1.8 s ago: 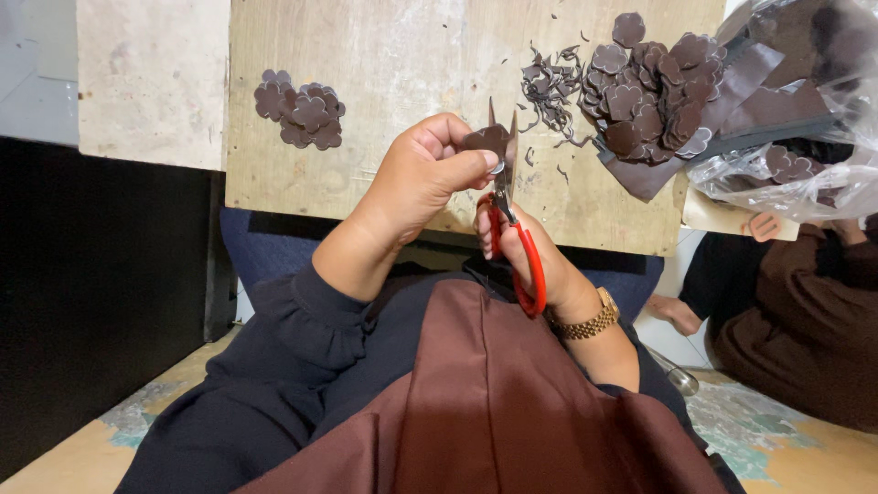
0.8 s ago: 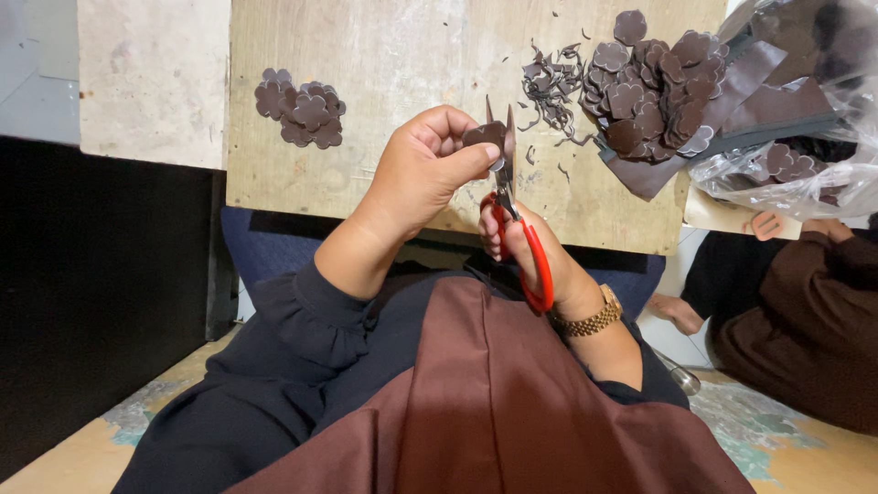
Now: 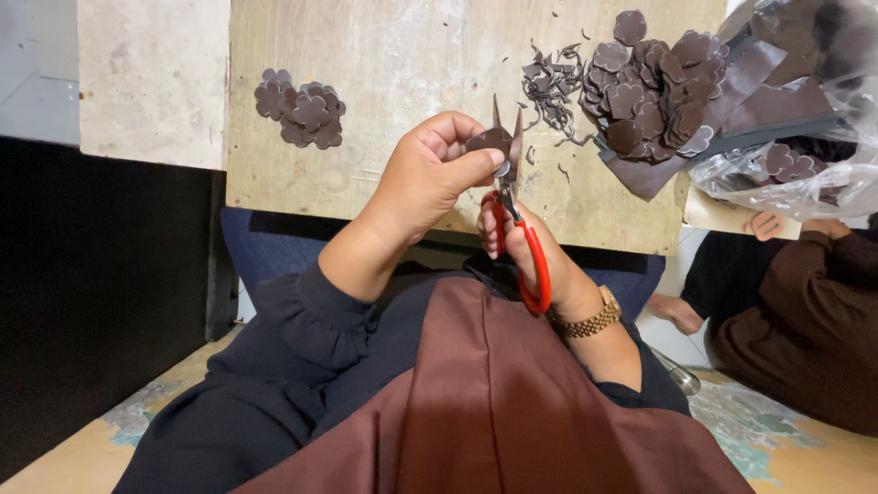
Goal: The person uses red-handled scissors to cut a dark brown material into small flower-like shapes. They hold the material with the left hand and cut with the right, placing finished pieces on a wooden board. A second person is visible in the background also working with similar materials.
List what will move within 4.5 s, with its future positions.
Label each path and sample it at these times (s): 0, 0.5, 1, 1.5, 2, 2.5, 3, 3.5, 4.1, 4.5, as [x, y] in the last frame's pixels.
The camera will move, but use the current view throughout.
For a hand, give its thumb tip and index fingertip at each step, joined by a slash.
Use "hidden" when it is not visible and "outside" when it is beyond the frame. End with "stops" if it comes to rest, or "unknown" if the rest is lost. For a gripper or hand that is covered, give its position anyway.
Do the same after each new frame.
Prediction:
red-handled scissors: [508, 202] [511, 203] [508, 206] [510, 203] [512, 205] [508, 202] [506, 201] [506, 199] [563, 153] [587, 124]
dark brown flower-shaped piece: [491, 145] [498, 152] [491, 152] [492, 150] [497, 164] [493, 162] [487, 156] [481, 153] [497, 164] hidden
left hand: [498, 152]/[495, 140] [493, 156]/[495, 159] [487, 156]/[489, 155] [491, 157]/[494, 151] [499, 163]/[501, 165] [494, 163]/[492, 160] [487, 153]/[488, 153] [482, 149]/[485, 147] [493, 163]/[499, 161] [596, 197]/[607, 198]
right hand: [518, 228]/[478, 213] [530, 237]/[478, 230] [522, 236]/[478, 235] [518, 223]/[486, 231] [517, 227]/[483, 230] [515, 221]/[491, 232] [511, 219]/[494, 236] [510, 219]/[494, 240] [497, 181]/[521, 173] [507, 162]/[530, 158]

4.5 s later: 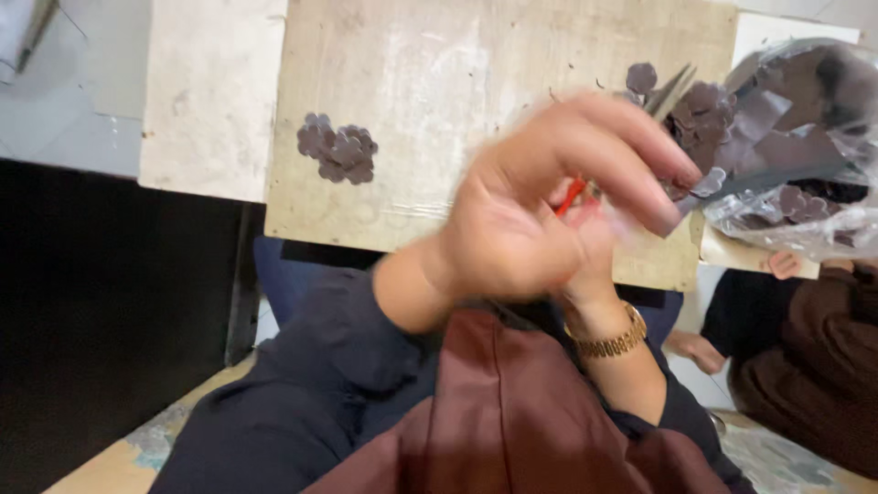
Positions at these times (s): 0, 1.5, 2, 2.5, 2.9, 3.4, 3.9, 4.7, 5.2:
red-handled scissors: [604, 165] [579, 190] [575, 191] [584, 189] [655, 140] [562, 167] [549, 194] [546, 218] [546, 221]
dark brown flower-shaped piece: hidden [514, 208] [511, 209] [517, 201] [556, 134] [523, 94] [500, 92] [518, 145] [532, 155]
right hand: [527, 199]/[549, 195] [519, 220]/[541, 216] [518, 222]/[539, 216] [523, 212]/[546, 209] [560, 160]/[588, 160] [517, 203]/[541, 184] [530, 226]/[516, 208] [556, 249]/[510, 223] [555, 252]/[510, 211]

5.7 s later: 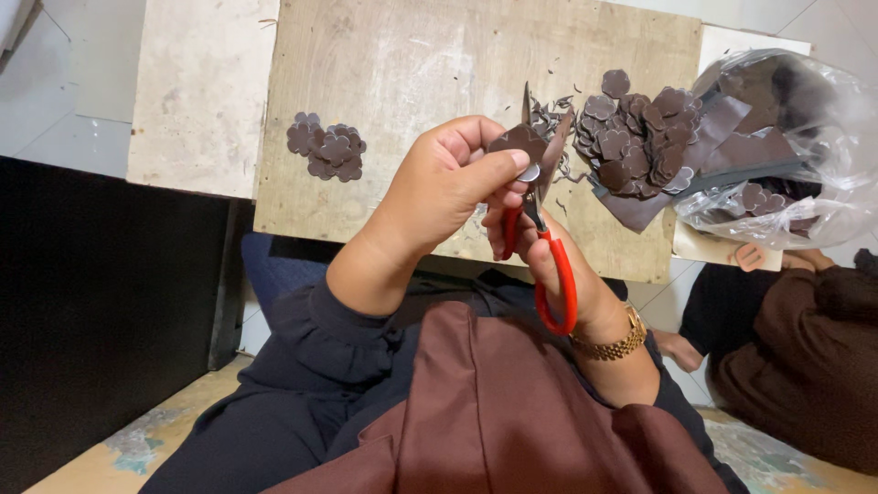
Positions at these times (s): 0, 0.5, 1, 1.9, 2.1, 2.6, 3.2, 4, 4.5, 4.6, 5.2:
red-handled scissors: [535, 213] [537, 209] [536, 210] [542, 192] [534, 199] [520, 206] [522, 203] [520, 201] [522, 206] [523, 205] [534, 197]
dark brown flower-shaped piece: [519, 150] [523, 155] [523, 162] [500, 139] [492, 131] [497, 139] [501, 141] [497, 141] [498, 142] [498, 143] [485, 130]
left hand: [518, 156]/[515, 160] [520, 160]/[522, 162] [519, 157]/[522, 160] [502, 146]/[502, 135] [495, 135]/[499, 134] [502, 139]/[498, 151] [507, 142]/[500, 153] [501, 140]/[496, 150] [502, 144]/[497, 151] [501, 144]/[497, 152] [487, 134]/[487, 132]
right hand: [544, 246]/[491, 210] [546, 234]/[498, 208] [542, 230]/[497, 215] [541, 208]/[511, 221] [530, 218]/[500, 216] [523, 222]/[483, 219] [526, 214]/[483, 218] [524, 214]/[498, 234] [530, 226]/[492, 230] [530, 224]/[495, 230] [527, 216]/[503, 223]

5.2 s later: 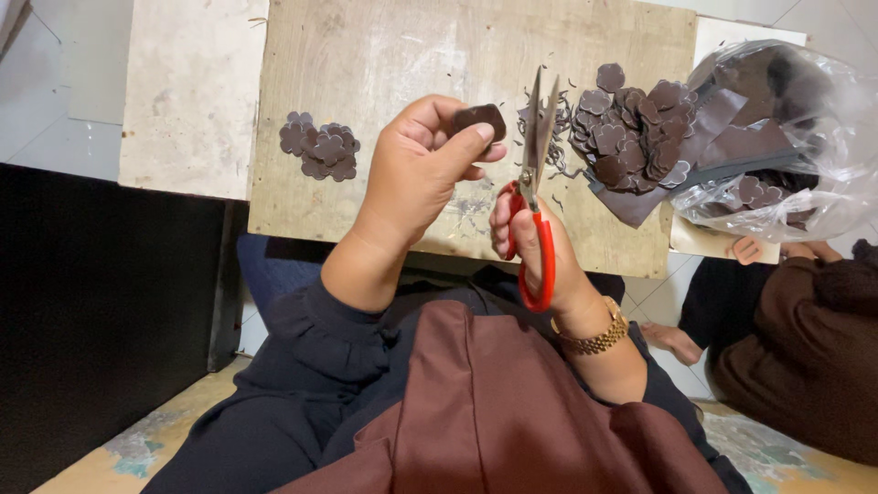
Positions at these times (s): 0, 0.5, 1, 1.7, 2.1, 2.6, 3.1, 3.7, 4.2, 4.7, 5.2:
red-handled scissors: [530, 193] [509, 206] [514, 195] [515, 195] [510, 198] [504, 203] [495, 208] stops
dark brown flower-shaped piece: [479, 126] [484, 118] [497, 119] [494, 121] [486, 122] [477, 127] [474, 141] [471, 137] [479, 141] [475, 145] [484, 153]
left hand: [481, 130]/[481, 128] [484, 130]/[480, 121] [497, 129]/[489, 124] [496, 133]/[486, 126] [489, 135]/[478, 123] [478, 141]/[460, 111] [475, 157]/[459, 120] [474, 152]/[454, 118] [482, 158]/[463, 120] [477, 149]/[468, 134] [484, 157]/[473, 151]
right hand: [522, 213]/[498, 221] [505, 226]/[479, 221] [510, 211]/[480, 219] [518, 212]/[492, 227] [516, 217]/[496, 235] [512, 222]/[495, 241] [506, 226]/[477, 241] [503, 216]/[488, 244] [506, 224]/[477, 234] [505, 218]/[484, 238] [507, 228]/[474, 238]

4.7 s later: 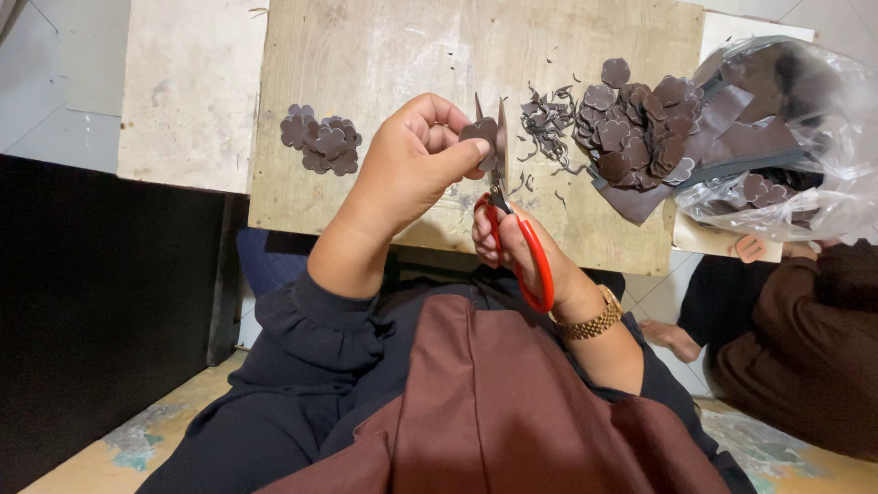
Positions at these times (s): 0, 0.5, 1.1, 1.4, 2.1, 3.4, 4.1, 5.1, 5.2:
dark brown flower-shaped piece: [479, 140] [488, 148] [493, 156] [493, 159] [491, 159] [504, 154] [500, 152] [481, 146] [480, 145]
left hand: [480, 144]/[471, 129] [487, 152]/[477, 146] [492, 161]/[487, 154] [493, 157]/[495, 156] [490, 156]/[492, 155] [499, 150]/[498, 149] [496, 147]/[493, 149] [477, 136]/[473, 145] [474, 134]/[472, 143]
right hand: [508, 214]/[486, 234] [510, 224]/[476, 234] [517, 225]/[473, 230] [523, 227]/[478, 239] [519, 228]/[478, 230] [523, 216]/[484, 227] [516, 207]/[495, 228] [508, 213]/[496, 237] [506, 214]/[496, 239]

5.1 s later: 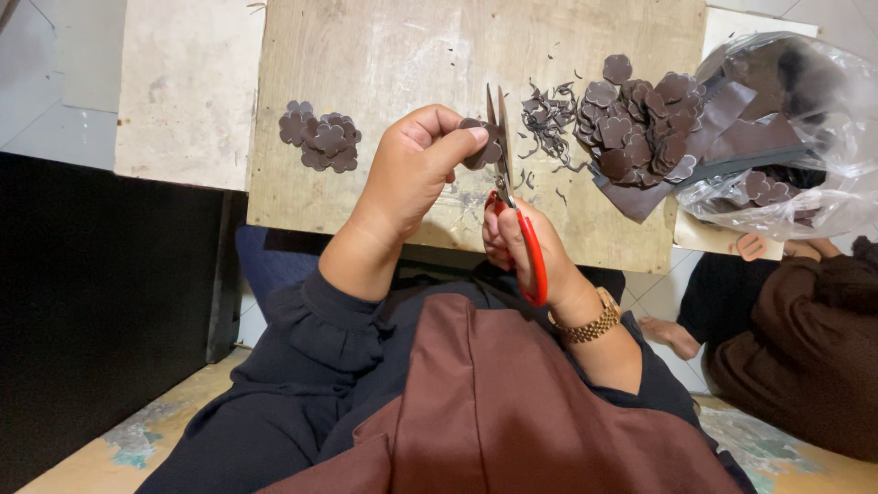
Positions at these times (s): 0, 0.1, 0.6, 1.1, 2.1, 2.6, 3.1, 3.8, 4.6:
red-handled scissors: [505, 193] [503, 194] [502, 195] [500, 196] [494, 201] [496, 203] [496, 202] [499, 200] [492, 210]
dark brown flower-shaped piece: [481, 143] [480, 142] [472, 139] [469, 134] [464, 122] [469, 131] [469, 132] [471, 131] [467, 147]
left hand: [477, 133]/[474, 142] [474, 131]/[472, 140] [472, 126]/[468, 135] [470, 126]/[469, 130] [467, 131]/[465, 116] [474, 139]/[464, 119] [476, 141]/[465, 124] [472, 137]/[465, 122] [465, 151]/[446, 126]
right hand: [508, 211]/[496, 235] [507, 212]/[496, 237] [504, 213]/[494, 237] [501, 212]/[492, 236] [490, 218]/[474, 230] [494, 220]/[475, 229] [496, 219]/[478, 231] [502, 214]/[489, 239] [503, 224]/[488, 246]

